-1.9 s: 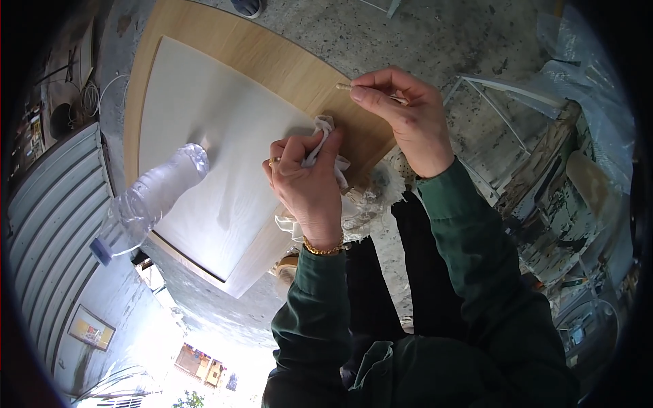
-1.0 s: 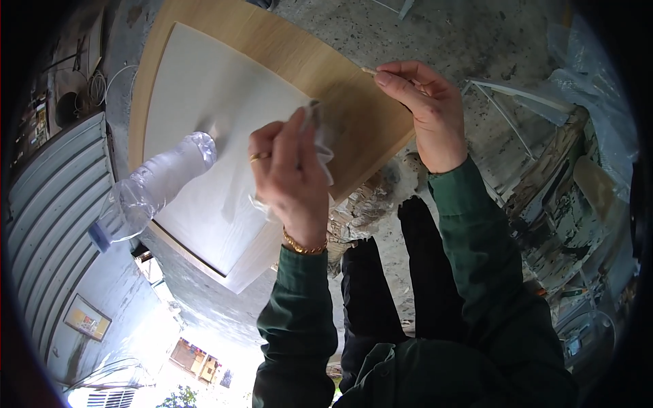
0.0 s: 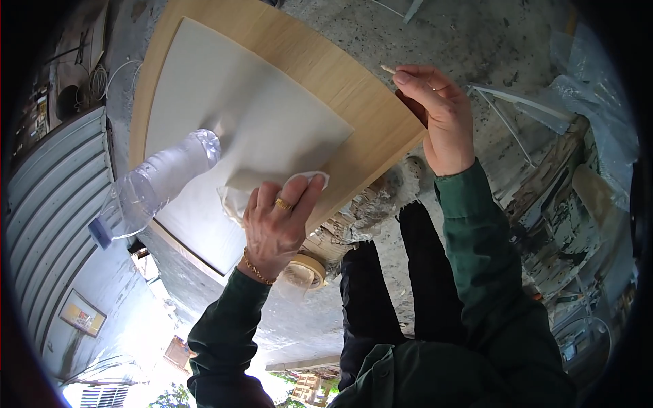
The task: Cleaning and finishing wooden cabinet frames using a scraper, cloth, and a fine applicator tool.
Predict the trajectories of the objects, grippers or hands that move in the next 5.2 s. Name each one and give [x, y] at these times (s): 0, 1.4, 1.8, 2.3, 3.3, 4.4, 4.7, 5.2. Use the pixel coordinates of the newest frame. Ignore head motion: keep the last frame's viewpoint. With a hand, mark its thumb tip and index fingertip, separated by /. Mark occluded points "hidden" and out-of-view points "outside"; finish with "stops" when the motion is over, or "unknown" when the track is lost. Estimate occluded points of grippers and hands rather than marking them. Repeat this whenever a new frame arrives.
white cloth: [245, 195] [262, 179] [244, 216] [254, 221] [263, 212] stops
thin applicator swab: [394, 72] [399, 73] [445, 75] [422, 97] [431, 134] stops
left hand: [301, 205]/[319, 179] [335, 159]/[347, 125] [282, 204]/[287, 182] [266, 206]/[263, 189] [264, 207]/[259, 188] stops
right hand: [402, 80]/[399, 73] [408, 77]/[404, 72] [453, 83]/[448, 77] [427, 105]/[425, 97] [430, 137]/[430, 135] [426, 135]/[426, 132] [427, 134]/[426, 131] [429, 137]/[429, 136]

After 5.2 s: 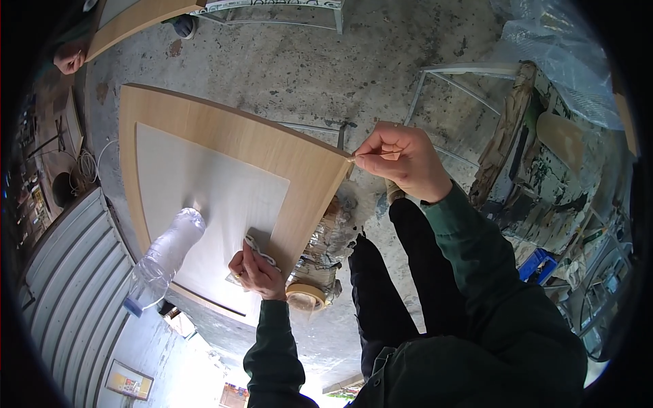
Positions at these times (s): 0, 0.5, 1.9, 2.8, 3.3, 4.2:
white cloth: [252, 258] [253, 257] [303, 175] [251, 162] [253, 163] [257, 189]
thin applicator swab: [363, 156] [367, 159] [404, 182] [423, 195] [425, 200] [422, 205]
left hand: [252, 254]/[244, 241] [252, 253]/[244, 242] [303, 186]/[303, 168] [347, 155]/[352, 151] [336, 170]/[354, 168] [337, 172]/[352, 159]
right hand: [359, 160]/[360, 158] [364, 162]/[366, 161] [409, 187]/[411, 184] [426, 199]/[429, 200] [427, 204]/[430, 204] [424, 210]/[426, 209]

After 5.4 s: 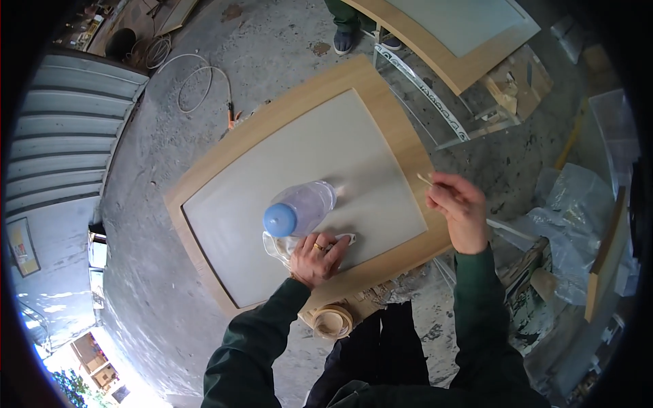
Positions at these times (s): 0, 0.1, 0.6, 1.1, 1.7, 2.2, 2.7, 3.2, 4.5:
white cloth: [286, 248] [281, 251] [285, 257] [286, 254] [285, 255] [290, 259] [293, 263] [296, 250] [267, 256]
thin applicator swab: [426, 181] [405, 155] [369, 89] [366, 89] [368, 88] [374, 89] [372, 82] [387, 79] hidden
left hand: [338, 251]/[346, 239] [338, 251]/[347, 238] [345, 269]/[348, 254] [341, 242]/[336, 240] [348, 260]/[336, 263] [322, 239]/[332, 248] [342, 267]/[332, 253] [345, 257]/[345, 249] [299, 256]/[297, 241]
right hand: [432, 189]/[430, 178] [414, 160]/[411, 154] [367, 90]/[370, 91] [365, 89]/[369, 88] [367, 88]/[373, 89] [372, 88]/[379, 90] [373, 83]/[376, 85] [390, 81]/[390, 81] [205, 254]/[204, 248]

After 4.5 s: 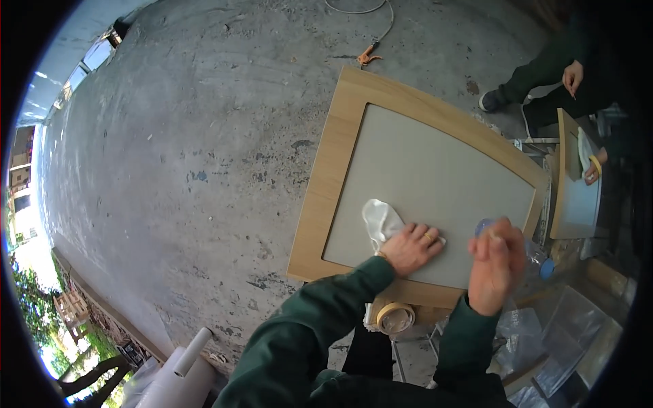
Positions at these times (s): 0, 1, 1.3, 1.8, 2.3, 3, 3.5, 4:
white cloth: [385, 224] [350, 208] stops
left hand: [428, 253]/[437, 241] [400, 227]/[404, 215] [400, 227]/[403, 217] unknown
right hand: [493, 241]/[494, 234] [381, 107]/[391, 110] unknown

